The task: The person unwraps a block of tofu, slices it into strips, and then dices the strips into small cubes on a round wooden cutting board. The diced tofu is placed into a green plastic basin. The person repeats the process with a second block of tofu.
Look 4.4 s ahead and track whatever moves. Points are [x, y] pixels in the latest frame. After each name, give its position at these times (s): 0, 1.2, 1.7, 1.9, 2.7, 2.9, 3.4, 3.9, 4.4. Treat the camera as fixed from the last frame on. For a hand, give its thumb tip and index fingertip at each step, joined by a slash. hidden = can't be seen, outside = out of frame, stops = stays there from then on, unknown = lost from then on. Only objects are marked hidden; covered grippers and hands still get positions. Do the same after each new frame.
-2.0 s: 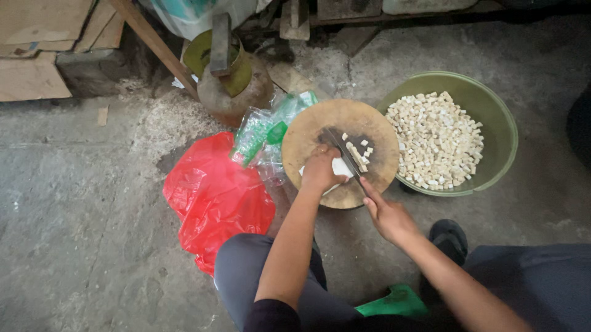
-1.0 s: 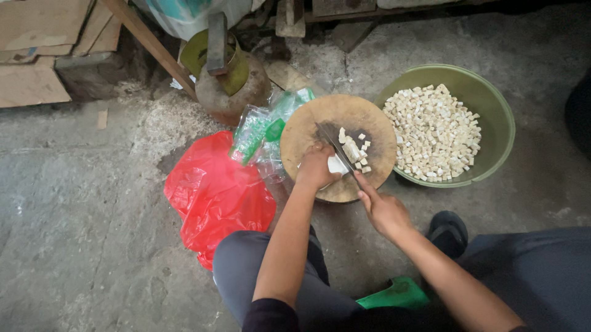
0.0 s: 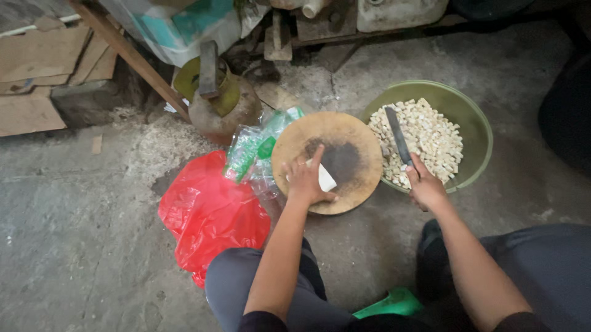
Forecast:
large kitchen knife with wooden handle: [403, 148] [351, 176] [352, 172] [345, 171] [334, 166] [337, 168] [337, 173] [339, 172] [336, 176]
white tofu block sliced into strips: [322, 177] [333, 169] [330, 170] [330, 169] [327, 173] [326, 173] stops
left hand: [333, 199]/[318, 150] [339, 189]/[326, 136] [331, 184]/[323, 161] [331, 184]/[325, 160] [331, 187]/[325, 163] stops
right hand: [407, 171]/[411, 156] [360, 197]/[359, 175] [362, 191]/[359, 173] [358, 195]/[354, 174] [350, 196]/[345, 174] [351, 190]/[348, 170] [355, 203]/[350, 179] [352, 191]/[351, 173] [352, 207]/[350, 184]

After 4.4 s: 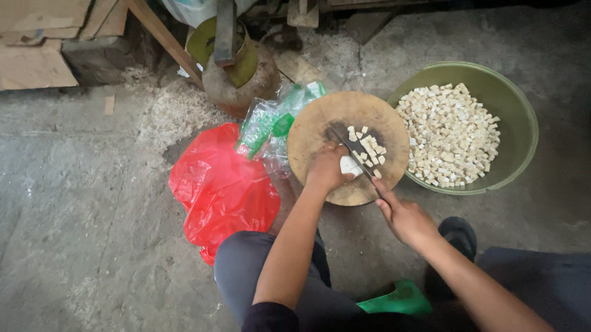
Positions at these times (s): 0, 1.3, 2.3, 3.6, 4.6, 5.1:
large kitchen knife with wooden handle: [363, 168] [354, 167] [450, 137] [351, 165] [353, 171] [357, 168]
left hand: [351, 179]/[347, 153] [351, 178]/[346, 159] [351, 184]/[348, 155] [351, 184]/[345, 160] [347, 181]/[338, 160] [345, 182]/[337, 164]
right hand: [378, 204]/[377, 178] [363, 192]/[362, 169] [438, 161]/[452, 143] [365, 200]/[363, 176] [371, 208]/[368, 183] [374, 195]/[372, 176]

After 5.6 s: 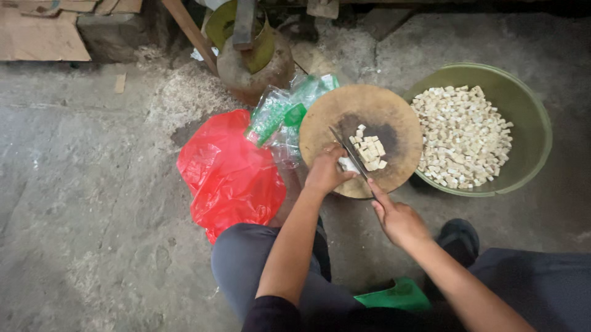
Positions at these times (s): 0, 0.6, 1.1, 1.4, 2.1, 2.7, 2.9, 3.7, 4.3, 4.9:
large kitchen knife with wooden handle: [357, 164] [356, 161] [355, 159] [360, 163] [429, 141] [358, 170] [357, 171] [356, 170] [350, 163] [356, 168]
right hand: [372, 204]/[371, 179] [372, 188]/[371, 169] [367, 184]/[368, 164] [373, 190]/[374, 172] [427, 160]/[435, 138] [371, 209]/[372, 185] [370, 209]/[372, 186] [371, 208]/[370, 182] [362, 200]/[361, 176] [369, 197]/[369, 175]

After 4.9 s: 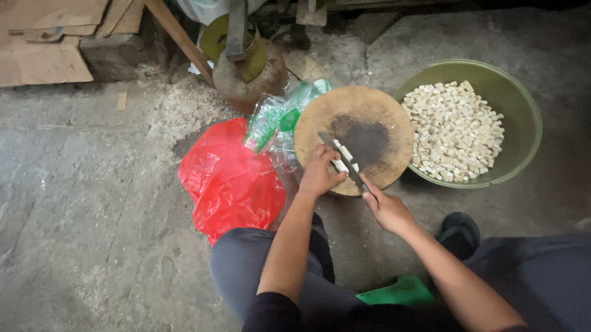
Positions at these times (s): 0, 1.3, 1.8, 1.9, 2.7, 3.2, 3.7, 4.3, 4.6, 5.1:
large kitchen knife with wooden handle: [349, 168] outside outside outside outside [588, 87] [413, 135] [333, 127] [342, 145] [342, 145]
small bunch of diced tofu cubes: hidden [367, 141] [378, 133] [400, 123] hidden hidden hidden hidden hidden hidden
red plastic bag: [231, 179] [231, 179] [231, 179] [231, 179] [231, 179] [231, 179] [243, 154] [231, 167] [231, 178] [239, 180]
left hand: [344, 175]/[338, 159] [364, 153]/[349, 136] [399, 146]/[381, 111] [417, 134]/[399, 102] [495, 161]/[464, 125] [482, 79]/[470, 55] [219, 203]/[226, 208] [190, 185]/[195, 182] [231, 156]/[241, 153] [258, 182]/[249, 177]
right hand: [363, 195]/[362, 174] outside outside outside outside outside [450, 164]/[448, 143] [338, 156]/[333, 138] [275, 177]/[268, 146] [263, 138]/[264, 143]

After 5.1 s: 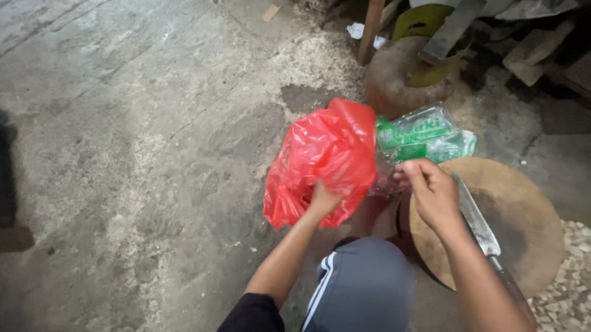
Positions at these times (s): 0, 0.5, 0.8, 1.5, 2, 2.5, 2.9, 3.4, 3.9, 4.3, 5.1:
large kitchen knife with wooden handle: [487, 240] [488, 235] [485, 234] outside outside outside outside outside outside outside outside
red plastic bag: [322, 164] [319, 168] [314, 167] [363, 198] stops
whole white tofu block: hidden hidden hidden [246, 192] outside outside outside outside outside outside outside
clear plastic wrapper with green print: hidden hidden hidden [244, 193] outside outside outside outside outside outside outside
left hand: [343, 183]/[336, 171] [316, 154]/[309, 158] [309, 168]/[308, 174] [232, 201]/[261, 168] outside outside outside outside outside outside outside
right hand: [407, 167]/[399, 169] [481, 266]/[499, 251] [490, 266]/[499, 250] outside outside outside outside outside outside outside outside

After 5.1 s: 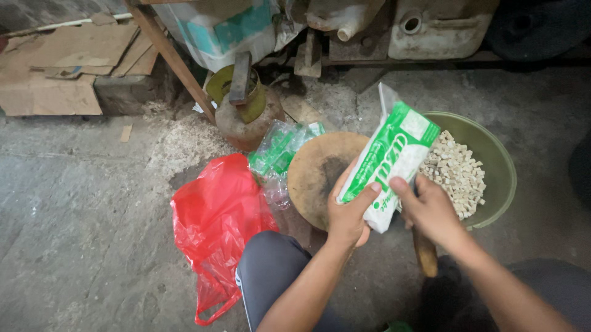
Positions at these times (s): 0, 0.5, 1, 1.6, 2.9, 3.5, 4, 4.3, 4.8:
large kitchen knife with wooden handle: [417, 231] [402, 231] [374, 220] [359, 236] [356, 212] stops
whole white tofu block: [390, 166] [381, 158] [360, 157] [317, 164] [330, 183] [307, 174] [360, 207] [360, 204] [339, 199]
clear plastic wrapper with green print: [390, 166] [381, 158] [361, 157] [319, 163] [330, 181] [350, 250] [428, 161] [488, 105] [416, 170]
left hand: [377, 187]/[366, 156] [370, 179]/[359, 150] [346, 168]/[347, 159] [296, 148]/[331, 136] [297, 169]/[331, 156] [289, 171]/[308, 154] [332, 173]/[372, 172] [365, 184]/[360, 172] [409, 207]/[367, 146]
right hand: [395, 182]/[393, 191] [384, 204]/[383, 215] [369, 232]/[386, 239] [367, 242]/[367, 258] [340, 147]/[345, 144] [362, 320]/[360, 309] [450, 165]/[455, 151] [493, 123]/[497, 125] [424, 175]/[420, 172]

